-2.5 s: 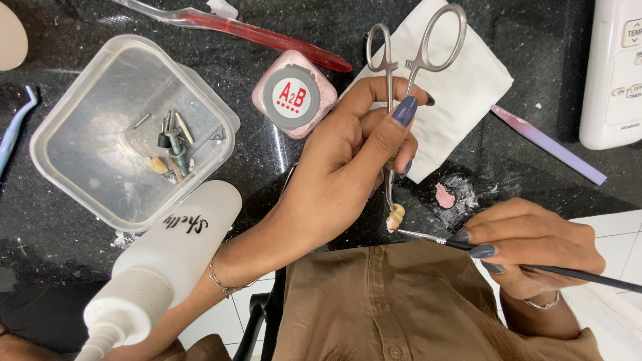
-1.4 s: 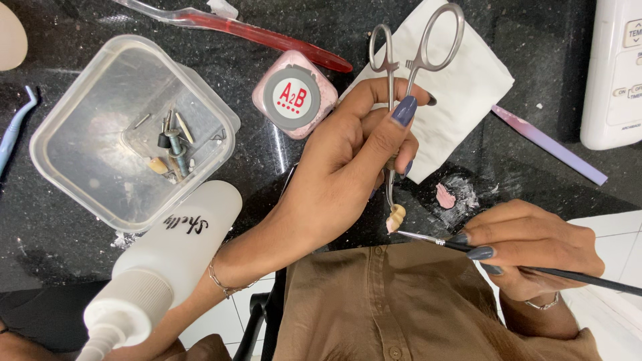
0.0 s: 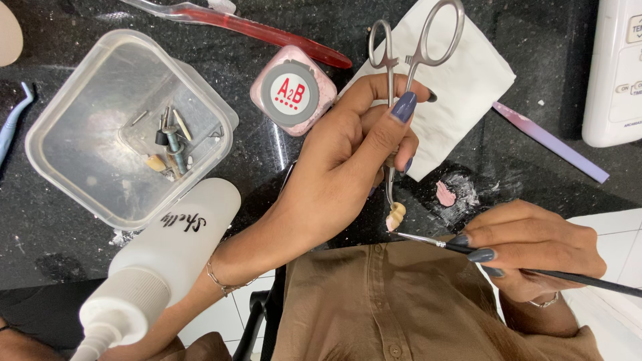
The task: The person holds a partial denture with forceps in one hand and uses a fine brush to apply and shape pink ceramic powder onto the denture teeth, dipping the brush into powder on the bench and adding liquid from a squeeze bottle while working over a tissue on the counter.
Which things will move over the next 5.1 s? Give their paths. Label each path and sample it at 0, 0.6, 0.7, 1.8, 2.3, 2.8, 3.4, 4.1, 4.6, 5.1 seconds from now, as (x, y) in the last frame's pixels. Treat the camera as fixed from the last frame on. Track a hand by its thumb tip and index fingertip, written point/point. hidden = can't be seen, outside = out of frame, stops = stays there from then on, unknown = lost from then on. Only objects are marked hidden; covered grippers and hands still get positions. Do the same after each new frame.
fine black-handled brush: (520, 267) (519, 269) (524, 276) (515, 289) stops
left hand: (397, 113)/(422, 99) (401, 114)/(421, 106) (403, 115)/(419, 107) (407, 116)/(417, 110) (407, 117)/(417, 111) (407, 118)/(419, 111) (407, 118)/(419, 111) (411, 130)/(417, 104) stops
right hand: (489, 262)/(491, 246) (491, 269)/(494, 252) (497, 275)/(497, 258) (465, 269)/(471, 260) (465, 267)/(471, 260) (477, 270)/(479, 258) (472, 267)/(474, 257) (483, 278)/(481, 262) (480, 277)/(479, 261) (482, 273)/(478, 262)

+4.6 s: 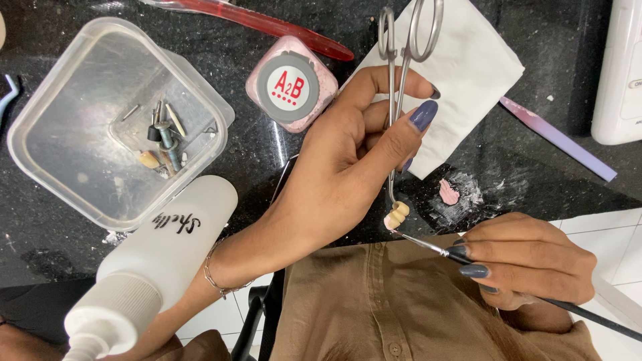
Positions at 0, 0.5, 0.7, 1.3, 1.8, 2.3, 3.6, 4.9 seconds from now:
fine black-handled brush: (519, 287) (520, 287) (530, 285) (530, 280) (516, 279) (516, 278) (517, 279) (633, 174)
right hand: (483, 278)/(482, 261) (485, 274)/(481, 263) (508, 278)/(507, 266) (509, 280)/(511, 262) (494, 274)/(506, 257) (472, 265)/(506, 258) (485, 274)/(501, 257) (598, 200)/(614, 190)

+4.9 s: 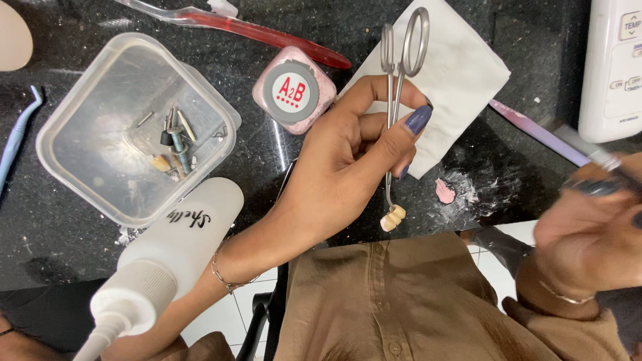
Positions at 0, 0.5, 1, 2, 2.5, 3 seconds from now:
steel locking forceps: (392, 108) (397, 122) (389, 121) (389, 115) stops
fine black-handled brush: (617, 170) (633, 122) (596, 157) (530, 219) (544, 271) (523, 296)
left hand: (413, 130)/(420, 107) (416, 140)/(419, 133) (413, 133)/(408, 141) (409, 125)/(404, 132) stops
right hand: (586, 196)/(600, 186) outside unknown

